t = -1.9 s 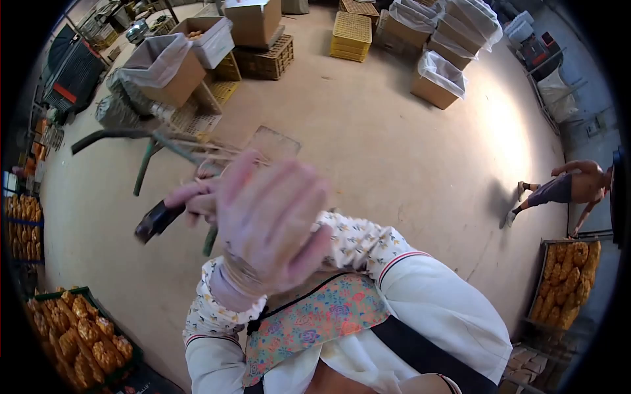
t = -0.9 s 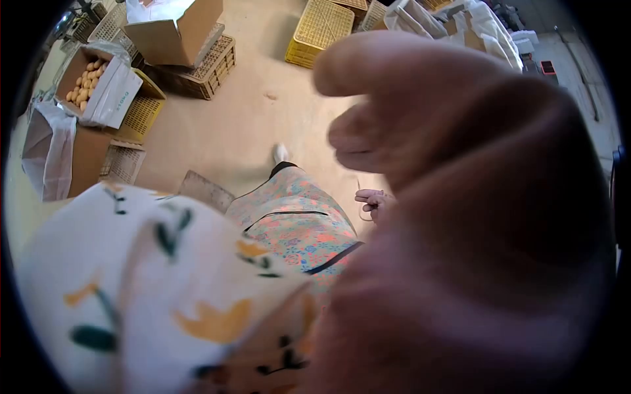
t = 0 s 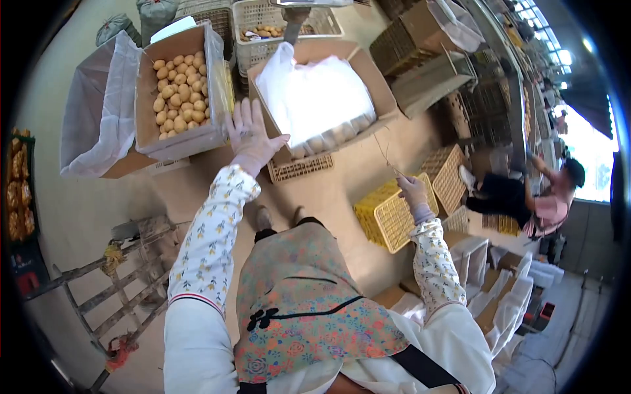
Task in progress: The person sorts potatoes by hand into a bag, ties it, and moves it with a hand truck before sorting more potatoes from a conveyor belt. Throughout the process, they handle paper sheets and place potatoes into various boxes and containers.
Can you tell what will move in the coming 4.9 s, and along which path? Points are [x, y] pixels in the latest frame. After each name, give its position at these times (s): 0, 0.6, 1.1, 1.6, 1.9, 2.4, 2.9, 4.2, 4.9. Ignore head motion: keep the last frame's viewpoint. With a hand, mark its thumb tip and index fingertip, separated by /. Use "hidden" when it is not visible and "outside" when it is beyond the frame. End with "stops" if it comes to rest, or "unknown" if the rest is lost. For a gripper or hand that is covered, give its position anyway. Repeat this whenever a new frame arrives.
filled cardboard box with white liner: [320, 98] [316, 117] [323, 119] [295, 193] [233, 239] [205, 255] stops
thin elastic cord loop: [386, 156] hidden hidden hidden hidden hidden hidden [431, 344] [478, 341]
left hand: [283, 134]/[253, 101] [302, 74]/[295, 62] [282, 150]/[274, 156] [251, 254]/[248, 264] [220, 306]/[223, 311] [223, 293]/[228, 298] [214, 288]/[215, 291] [419, 288]/[419, 281] [482, 314]/[482, 309]
right hand: [396, 175]/[397, 180] [379, 92]/[388, 98] [381, 106]/[390, 104] [350, 165]/[361, 159] [249, 206]/[260, 195] [193, 224]/[192, 216] [195, 218]/[196, 219] [438, 380]/[439, 378] [480, 374]/[481, 372]

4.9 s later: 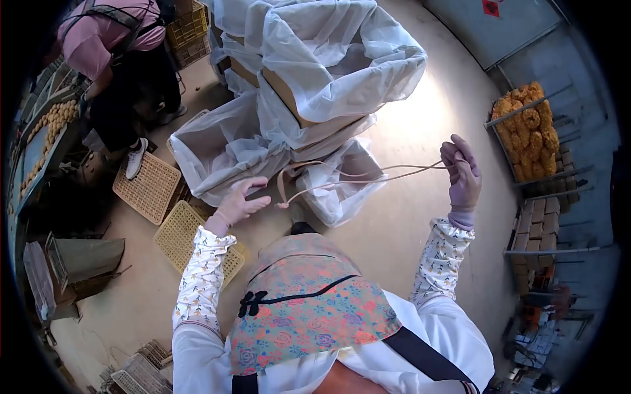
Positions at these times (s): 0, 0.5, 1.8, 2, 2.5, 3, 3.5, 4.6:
empty cardboard box with white liner: [340, 183] [333, 191] [219, 273] [194, 274] [205, 281] [200, 283] [217, 283] [208, 270]
thin elastic cord loop: [350, 175] [341, 175] [226, 292] [214, 284] [230, 229] hidden hidden hidden
left hand: [269, 201]/[264, 181] [267, 227]/[265, 224] [171, 325]/[178, 322] [198, 327]/[197, 323] [224, 321]/[221, 323] [228, 327]/[225, 328] [233, 322]/[234, 323] [224, 277]/[223, 277]
right hand: [460, 155]/[454, 137] [334, 186]/[341, 189] [240, 333]/[238, 329] [231, 313]/[227, 311] [235, 189]/[241, 177] [229, 257]/[236, 255] [160, 232]/[159, 224] [188, 247]/[184, 240]

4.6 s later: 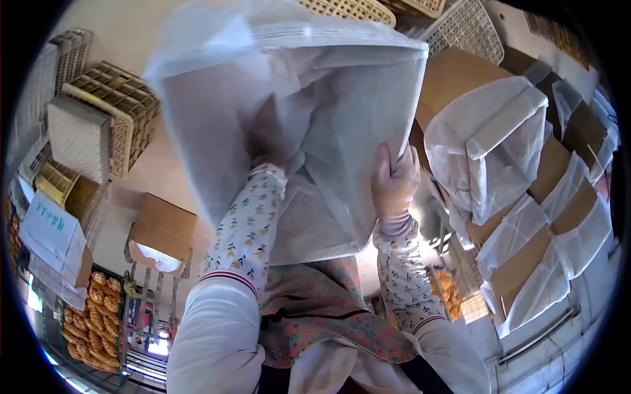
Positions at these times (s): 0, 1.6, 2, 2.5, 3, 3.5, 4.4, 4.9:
empty cardboard box with white liner: [301, 133] [281, 154] [276, 131] [266, 96] [608, 147] [550, 107] [537, 91] [537, 91]
left hand: [292, 154]/[287, 146] [204, 220]/[190, 184] [244, 253]/[241, 232] [248, 244]/[228, 222] [270, 347]/[239, 320] [162, 269]/[163, 257] unknown
right hand: [383, 150]/[396, 131] [385, 207]/[383, 186] [352, 226]/[354, 209] [376, 158]/[388, 137] [560, 236]/[555, 222] [537, 105]/[531, 99] [328, 136]/[324, 139] unknown

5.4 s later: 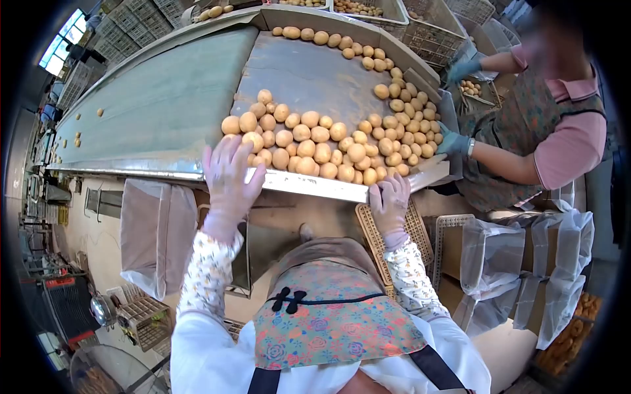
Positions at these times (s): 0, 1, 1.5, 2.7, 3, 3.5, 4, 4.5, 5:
left hand: [262, 166]/[251, 143] [304, 141]/[307, 116] [306, 127]/[310, 107] [412, 84]/[417, 69] [365, 58]/[364, 41] [250, 157]/[234, 146] [273, 148]/[267, 133] [288, 175]/[270, 166] [302, 163]/[297, 146]
right hand: [373, 187]/[380, 185] [374, 104]/[373, 93] [380, 109]/[382, 104] [364, 155]/[373, 131] [348, 147]/[356, 121] [338, 134]/[340, 108] [343, 151]/[338, 126] [353, 104]/[345, 108] [344, 173]/[342, 170]

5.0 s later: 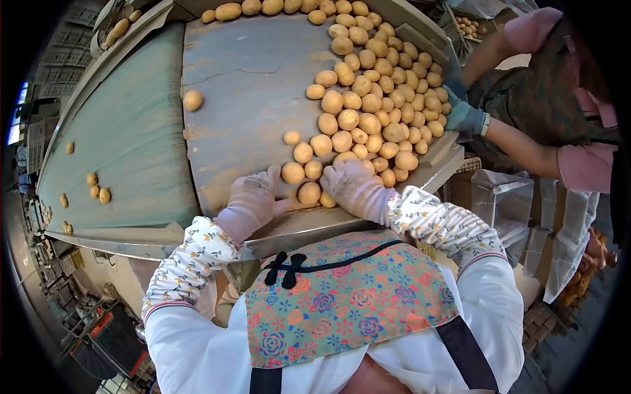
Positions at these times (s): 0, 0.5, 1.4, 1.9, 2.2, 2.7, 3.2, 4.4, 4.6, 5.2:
left hand: [287, 198]/[275, 174] [297, 159]/[290, 135] [274, 180]/[245, 113] [267, 157]/[266, 156] [277, 169]/[271, 151] [262, 205]/[252, 185] [266, 198]/[264, 175] [270, 191]/[267, 173] [269, 194]/[265, 175] [263, 211]/[258, 190]
right hand: [336, 189]/[333, 183] [330, 186]/[325, 183] [252, 152]/[240, 136] [339, 92]/[351, 62] [347, 73]/[340, 57] outside outside outside outside [378, 7]/outside

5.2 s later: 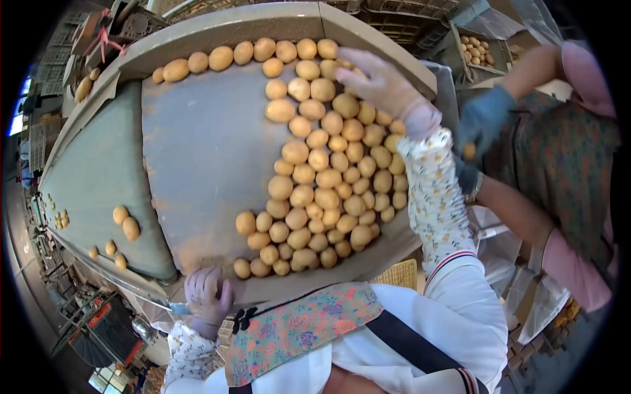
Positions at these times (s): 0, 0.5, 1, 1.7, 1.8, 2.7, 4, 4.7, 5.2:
left hand: [226, 283]/[219, 271] [229, 292]/[222, 281] [235, 269]/[224, 253] [237, 274]/[233, 268] [232, 271]/[230, 263] [249, 279]/[251, 265] [254, 295]/[252, 284] [248, 272]/[238, 251] [247, 277]/[240, 258]
right hand: [339, 74]/[341, 54] [319, 238]/[330, 212] [308, 259]/[313, 246] [260, 261]/[264, 231] [274, 240]/[270, 219] [259, 263]/[257, 240] [239, 294]/[230, 261] [318, 241]/[332, 217] [315, 239]/[318, 225]

